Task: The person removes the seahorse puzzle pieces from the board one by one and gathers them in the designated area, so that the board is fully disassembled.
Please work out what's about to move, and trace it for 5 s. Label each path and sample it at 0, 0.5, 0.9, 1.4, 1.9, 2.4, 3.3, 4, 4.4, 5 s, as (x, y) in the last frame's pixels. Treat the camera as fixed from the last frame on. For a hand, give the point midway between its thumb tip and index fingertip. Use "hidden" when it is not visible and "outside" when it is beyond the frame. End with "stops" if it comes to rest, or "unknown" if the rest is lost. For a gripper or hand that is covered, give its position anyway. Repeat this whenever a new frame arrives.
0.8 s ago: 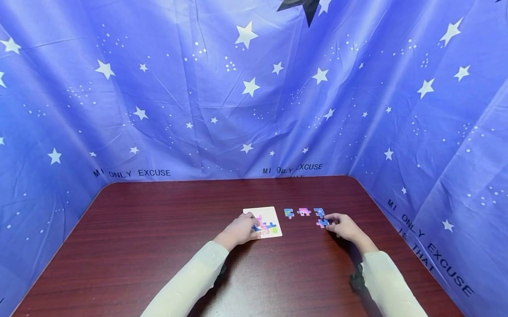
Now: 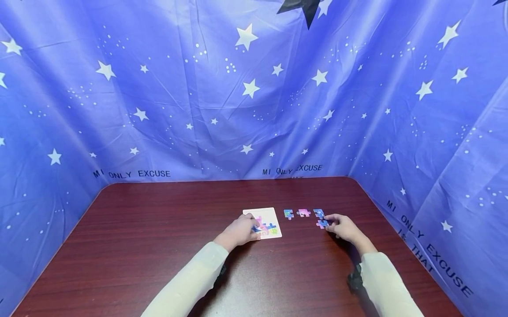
right hand: (331, 226) (330, 225) (330, 224) (319, 219) (303, 220) (289, 221) (273, 225) (268, 228) stops

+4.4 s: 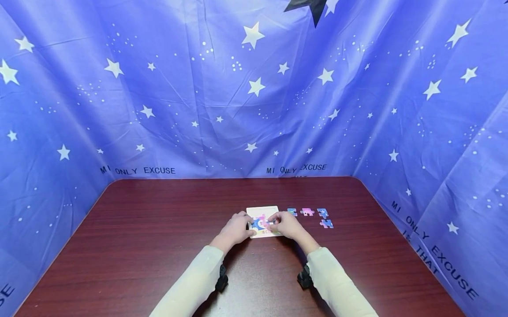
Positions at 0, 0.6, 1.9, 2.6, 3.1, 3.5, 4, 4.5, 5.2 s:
pink puzzle piece: (264, 221) (265, 221) (265, 221) (265, 220) (265, 220) (267, 219) (270, 219) (277, 218) (286, 217)
right hand: (272, 227) (273, 226) (273, 226) (274, 225) (273, 224) (275, 223) (279, 222) (286, 222) (294, 222)

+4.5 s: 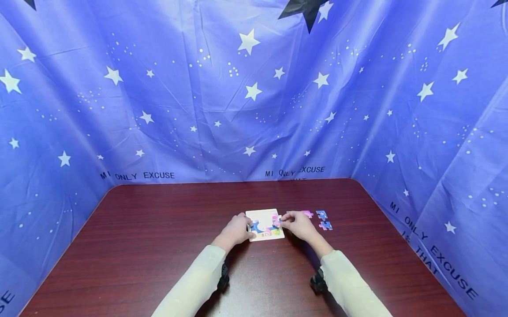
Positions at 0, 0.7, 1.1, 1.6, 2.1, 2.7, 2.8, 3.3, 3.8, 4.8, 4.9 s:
pink puzzle piece: (276, 220) (285, 220) (289, 221) (295, 222) (300, 224) (304, 225) (305, 225) (307, 225) stops
right hand: (285, 224) (293, 224) (297, 225) (304, 226) (310, 227) (313, 229) (314, 229) stops

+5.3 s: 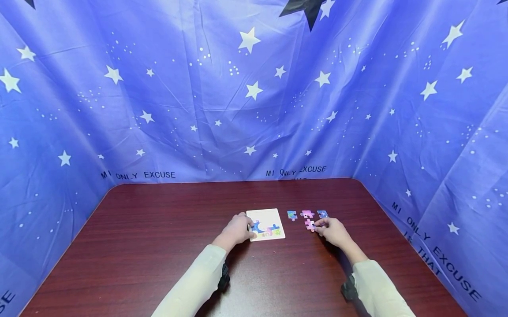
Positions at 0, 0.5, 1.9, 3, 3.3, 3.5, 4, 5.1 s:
right hand: (320, 229) (319, 229) (319, 230) (317, 226) (311, 225) (306, 225) (291, 224) (269, 225)

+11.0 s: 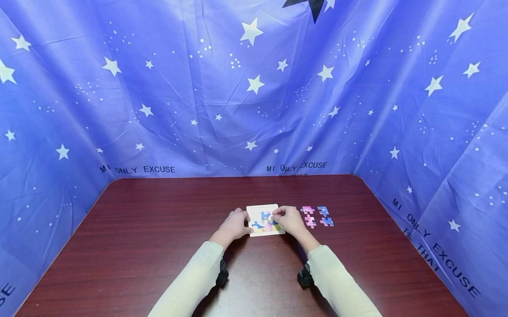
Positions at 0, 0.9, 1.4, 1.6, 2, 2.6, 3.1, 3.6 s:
blue and white puzzle piece: (266, 216) (280, 220) (290, 222) stops
right hand: (276, 218) (291, 222) (300, 224) (302, 224) stops

